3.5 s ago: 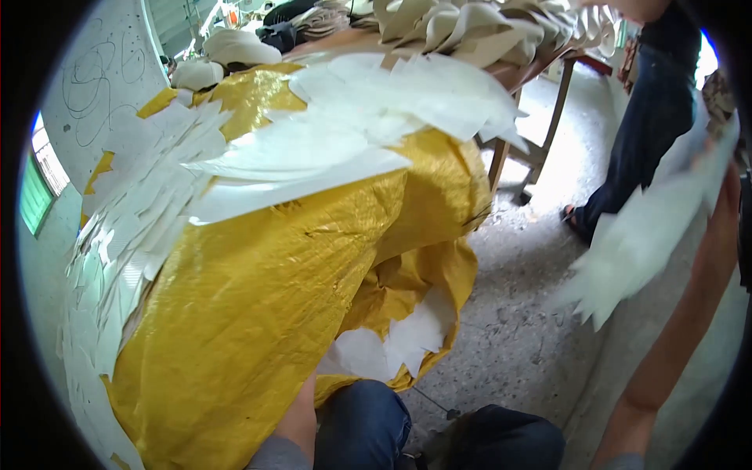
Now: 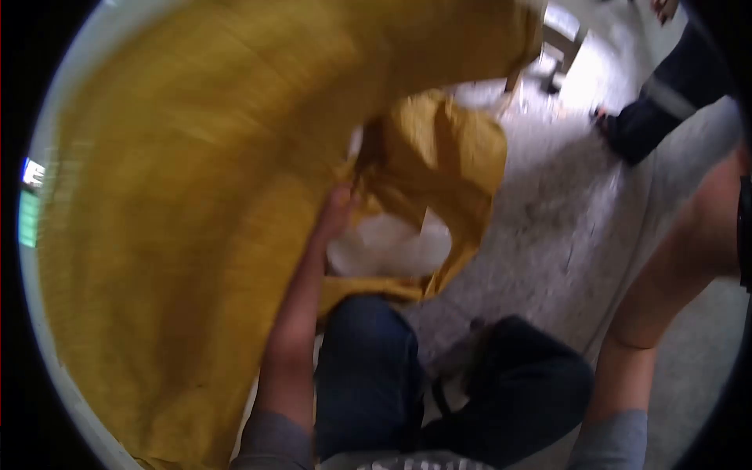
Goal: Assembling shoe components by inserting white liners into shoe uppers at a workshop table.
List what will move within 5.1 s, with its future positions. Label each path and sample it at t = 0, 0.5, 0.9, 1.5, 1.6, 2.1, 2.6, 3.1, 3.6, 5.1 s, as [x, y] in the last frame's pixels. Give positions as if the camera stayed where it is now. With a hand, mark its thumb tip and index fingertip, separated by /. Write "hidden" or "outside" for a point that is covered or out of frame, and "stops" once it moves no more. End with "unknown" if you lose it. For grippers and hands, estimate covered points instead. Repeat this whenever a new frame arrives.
small bunch of white liners: [390, 247] [390, 247] [390, 247] [390, 247] [390, 247] [342, 310] [355, 298] [363, 294] [386, 286] [550, 216]
yellow woven sack: [429, 176] [419, 196] [382, 217] [386, 232] [385, 236] [389, 231] [399, 224] [405, 218] [404, 216] [384, 232]
left hand: [354, 204]/[353, 194] [349, 321]/[347, 316] [304, 401]/[303, 389] [307, 422]/[301, 414] [300, 399]/[293, 388] [291, 263]/[281, 240] [295, 261]/[291, 239] [298, 240]/[294, 227] [312, 258]/[305, 244] [334, 278]/[325, 257]
right hand: [660, 115]/[633, 90] [382, 265]/[374, 232] [343, 311]/[330, 287] [316, 302]/[309, 272] [318, 290]/[318, 263] [317, 303]/[308, 292] [308, 288]/[308, 280] [320, 306]/[314, 297] [419, 265]/[411, 253] [571, 191]/[556, 170]

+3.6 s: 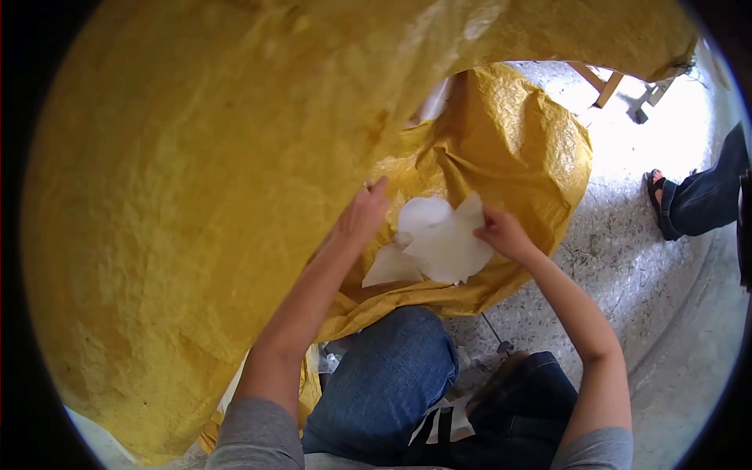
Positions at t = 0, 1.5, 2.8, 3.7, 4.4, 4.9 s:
large stack of white liners: hidden hidden [453, 83] [493, 71] [513, 116] [516, 64]
small bunch of white liners: [444, 243] [609, 219] [600, 300] hidden hidden hidden
yellow woven sack: [476, 182] [451, 193] [260, 241] stops
left hand: [381, 200]/[377, 186] [397, 224]/[393, 202] [386, 309]/[392, 279] [411, 385]/[430, 248] [476, 250]/[530, 261] [661, 85]/[679, 170]
right hand: [479, 231]/[475, 218] [632, 200]/[624, 177] [623, 259]/[618, 249] outside outside unknown

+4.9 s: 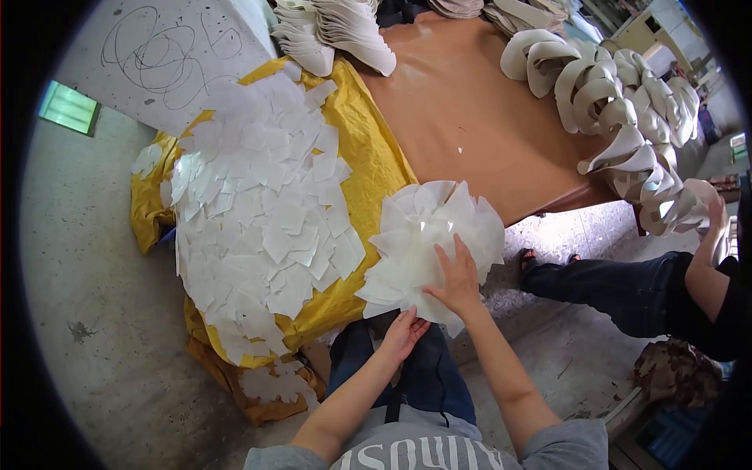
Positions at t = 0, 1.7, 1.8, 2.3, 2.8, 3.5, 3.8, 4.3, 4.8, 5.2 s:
large stack of white liners: [432, 250] [503, 266] [479, 257] [348, 189] [260, 209] [238, 218] [248, 218] [236, 199] [166, 154] [187, 101]
left hand: [413, 309]/[422, 309] [421, 401]/[433, 379] [381, 412]/[392, 387] [179, 413]/[175, 406] [102, 377]/[93, 373] [103, 378]/[94, 376] [98, 377]/[92, 375] [91, 304]/[79, 298] [114, 224]/[113, 223] [96, 181]/[96, 170]
right hand: [441, 270]/[448, 251] [525, 299]/[510, 281] [516, 295]/[487, 281] [280, 305]/[294, 278] [181, 308]/[190, 289] [164, 280]/[172, 260] [179, 288]/[187, 269] [191, 255]/[195, 242] [137, 150]/[143, 143] [151, 102]/[157, 98]

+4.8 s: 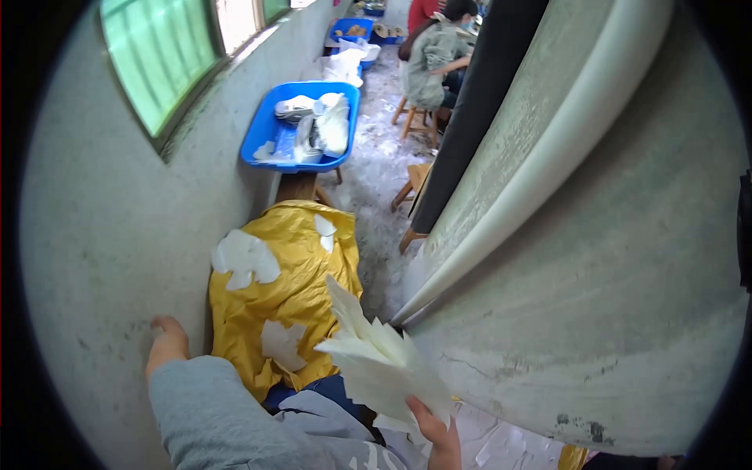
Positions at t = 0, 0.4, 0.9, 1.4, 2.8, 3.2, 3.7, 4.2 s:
large stack of white liners: [382, 362] [407, 251] [400, 236] [406, 228] [413, 126] [440, 107] [485, 86] [520, 37]
left hand: [169, 335]/[164, 327] [150, 261]/[154, 238] [149, 267]/[151, 244] [151, 267]/[153, 245] [141, 268]/[134, 254] [140, 257]/[138, 252] [228, 157]/[221, 154] [317, 124]/[314, 128]
right hand: [408, 404]/[413, 389] [415, 290]/[419, 282] [413, 265]/[414, 261] [417, 256]/[418, 253] [423, 127]/[436, 128] [454, 105]/[466, 108] [488, 85]/[497, 92] [527, 41]/[532, 46]

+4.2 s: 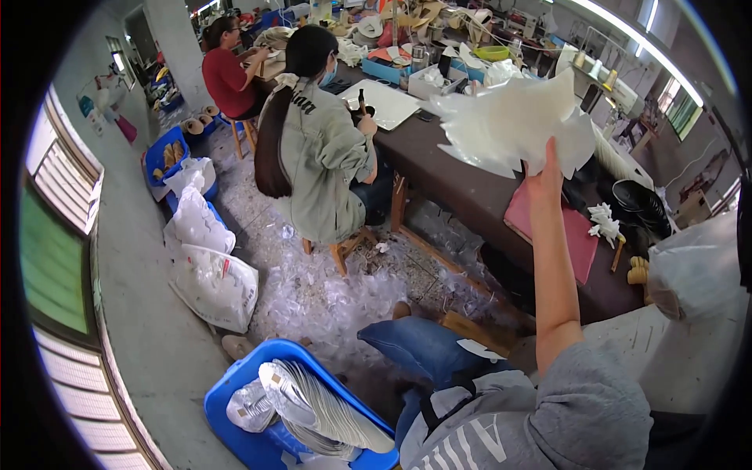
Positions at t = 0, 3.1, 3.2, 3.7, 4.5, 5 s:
notched white liner: hidden [450, 444] [469, 465] outside outside outside
left hand: [320, 414]/[319, 416] [460, 430]/[449, 431] [475, 454]/[466, 454] outside outside outside
right hand: [551, 142]/[547, 137] [423, 436]/[430, 441] [448, 453]/[452, 455] outside outside outside

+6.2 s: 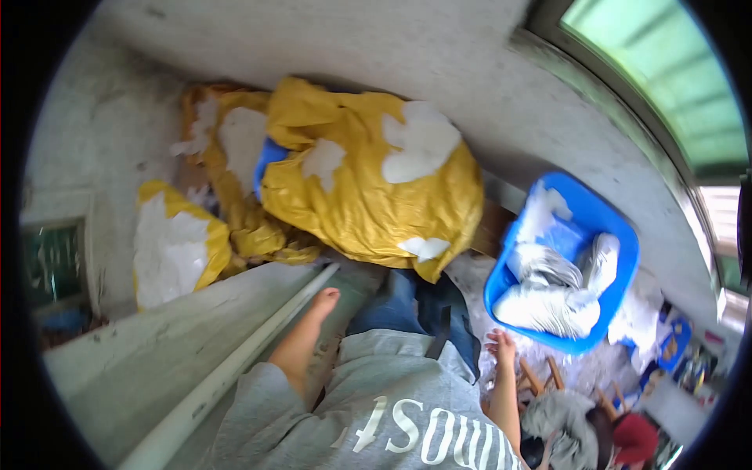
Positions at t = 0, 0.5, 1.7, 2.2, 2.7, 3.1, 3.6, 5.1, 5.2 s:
curved white liner: hidden hidden hidden [219, 219] [201, 174] [179, 266] hidden hidden hidden
left hand: [341, 294]/[342, 293] [380, 287]/[381, 287] [272, 248]/[265, 247] [239, 249]/[224, 248] [242, 248]/[228, 247] [244, 248]/[232, 250] [220, 270]/[220, 274] [187, 266]/[194, 266] [182, 269]/[187, 269]
right hand: [501, 333]/[495, 333] [500, 364]/[498, 363] [446, 270]/[447, 269] [245, 223]/[232, 215] [212, 156]/[209, 157] [205, 254]/[196, 255] [322, 204]/[322, 203] [430, 209]/[437, 212] [439, 212]/[447, 215]

